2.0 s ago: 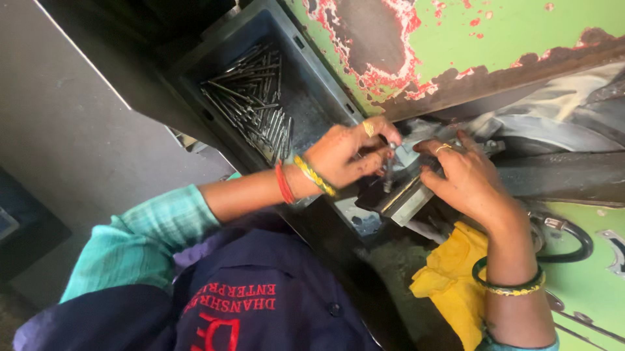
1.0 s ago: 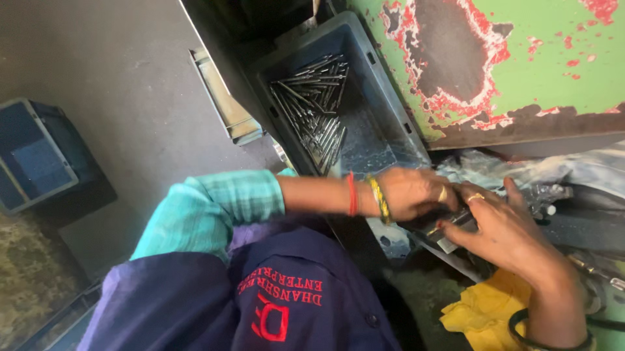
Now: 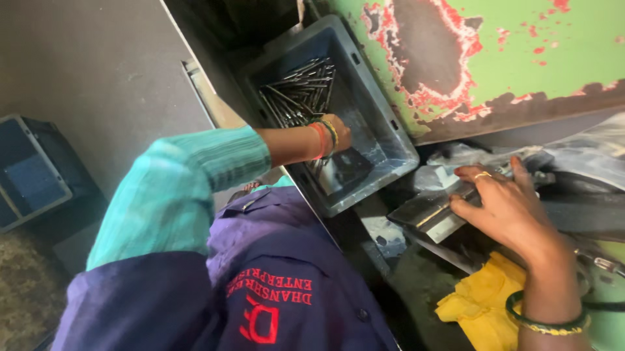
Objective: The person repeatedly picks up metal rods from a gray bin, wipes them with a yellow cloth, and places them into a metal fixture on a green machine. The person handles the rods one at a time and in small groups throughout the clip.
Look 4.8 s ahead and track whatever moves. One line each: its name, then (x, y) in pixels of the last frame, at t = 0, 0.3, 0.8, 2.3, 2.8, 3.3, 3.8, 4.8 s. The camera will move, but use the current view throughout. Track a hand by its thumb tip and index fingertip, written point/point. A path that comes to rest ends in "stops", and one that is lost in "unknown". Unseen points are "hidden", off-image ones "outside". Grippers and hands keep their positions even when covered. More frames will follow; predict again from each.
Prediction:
steel rod: hidden hidden hidden hidden (401, 194) (434, 219) hidden hidden
left hand: (336, 144)/(338, 142) (395, 161)/(392, 165) (446, 199)/(438, 196) (328, 178)/(338, 170) (404, 194)/(418, 180) (427, 214)/(432, 197) (414, 213)/(443, 206) (362, 129)/(365, 125)
right hand: (454, 201)/(460, 173) (457, 196)/(459, 175) (468, 186)/(461, 170) (458, 200)/(468, 169) (455, 192)/(459, 172) (468, 183)/(461, 173) (441, 210)/(452, 167) (450, 199)/(458, 174)

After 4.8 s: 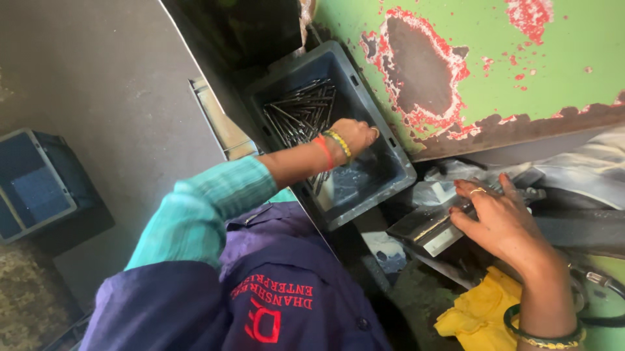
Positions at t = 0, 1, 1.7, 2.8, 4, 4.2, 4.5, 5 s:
left hand: (366, 141)/(369, 138) (427, 245)/(431, 222) (362, 126)/(366, 123) (413, 167)/(416, 163) (440, 247)/(445, 190) (443, 231)/(460, 195) (371, 116)/(369, 113) (334, 111)/(331, 108)
right hand: (453, 212)/(460, 187) (475, 199)/(466, 184) (445, 221)/(455, 183) (460, 205)/(461, 184) (454, 236)/(460, 191) (444, 233)/(453, 203) (445, 221)/(456, 190) (456, 211)/(461, 187)

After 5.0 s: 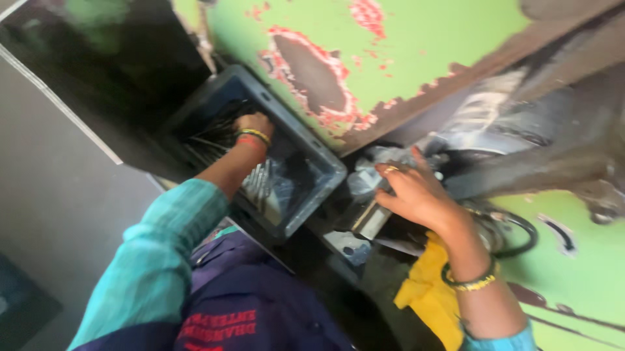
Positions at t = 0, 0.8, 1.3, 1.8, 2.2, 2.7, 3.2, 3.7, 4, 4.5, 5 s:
a few steel rods: hidden hidden hidden hidden hidden hidden hidden hidden hidden (301, 176) (330, 182)
left hand: (264, 130)/(261, 127) (319, 194)/(321, 188) (346, 230)/(351, 219) (361, 224)/(376, 211) (281, 152)/(286, 146) (282, 171)/(284, 163) (283, 197)/(287, 195) (286, 197)/(292, 193) (286, 198)/(287, 198) (287, 184)/(292, 177) (332, 188)/(336, 185)
right hand: (381, 194)/(381, 171) (380, 188)/(370, 174) (381, 186)/(371, 174) (376, 222)/(381, 199) (382, 194)/(382, 169) (382, 193)/(382, 169) (380, 193)/(381, 166) (381, 189)/(381, 164) (381, 189)/(382, 165) stops

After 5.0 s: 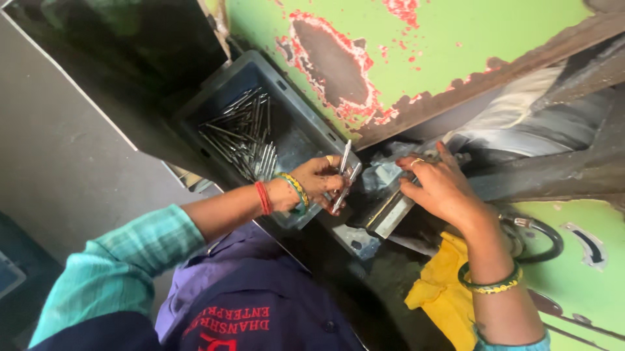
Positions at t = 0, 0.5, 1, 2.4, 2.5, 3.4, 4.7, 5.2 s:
a few steel rods: (344, 177) (348, 153) (323, 152) (337, 176) (348, 180) (381, 211) hidden hidden
left hand: (346, 184)/(350, 180) (349, 167)/(349, 155) (329, 168)/(327, 157) (342, 192)/(349, 166) (344, 194)/(356, 175) (385, 221)/(389, 199) (349, 180)/(358, 166) (268, 136)/(280, 119)
right hand: (402, 184)/(401, 165) (401, 186)/(400, 168) (404, 186)/(402, 168) (386, 205)/(401, 166) (387, 204)/(400, 167) (404, 184)/(399, 166) (397, 196)/(404, 165) (404, 182)/(406, 159)

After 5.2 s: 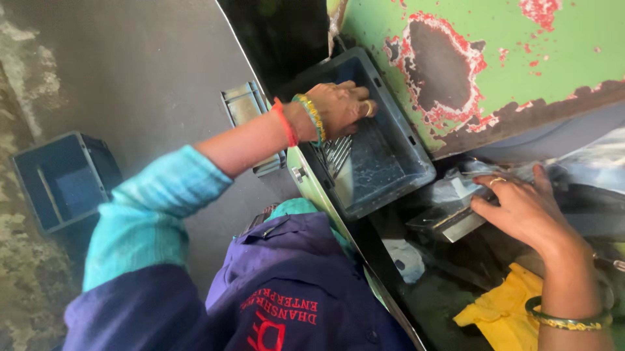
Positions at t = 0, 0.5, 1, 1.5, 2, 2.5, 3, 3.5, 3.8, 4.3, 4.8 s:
bundle of steel rods: hidden hidden (325, 102) (325, 102) (327, 108) (334, 108) (374, 119) (394, 155) (391, 145) (400, 160) (400, 163)
left hand: (353, 127)/(368, 113) (305, 121)/(319, 104) (297, 130)/(316, 96) (306, 132)/(329, 102) (304, 131)/(326, 105) (317, 128)/(333, 103) (377, 136)/(368, 123) (406, 147)/(402, 146) (401, 137)/(396, 136) (415, 165)/(404, 163) (402, 172)/(398, 165)

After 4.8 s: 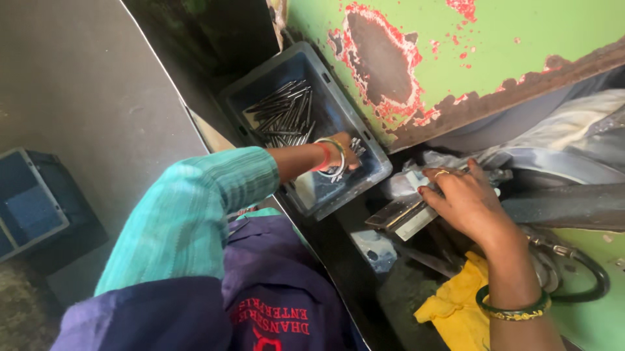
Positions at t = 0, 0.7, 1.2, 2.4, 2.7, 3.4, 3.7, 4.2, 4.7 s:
bundle of steel rods: (347, 156) (341, 151) (339, 158) (406, 186) (389, 174) (338, 149) (341, 151) (341, 131) (396, 166)
left hand: (353, 165)/(350, 159) (353, 151)/(361, 147) (353, 163)/(350, 161) (418, 211)/(412, 200) (409, 182)/(409, 181) (358, 158)/(354, 158) (358, 162)/(360, 152) (357, 150)/(355, 141) (408, 192)/(414, 177)
right hand: (424, 190)/(428, 173) (421, 187)/(422, 174) (418, 186)/(418, 170) (440, 179)/(444, 157) (405, 216)/(448, 156) (425, 197)/(433, 176) (429, 196)/(435, 172) (431, 193)/(435, 174) (438, 188)/(435, 170)

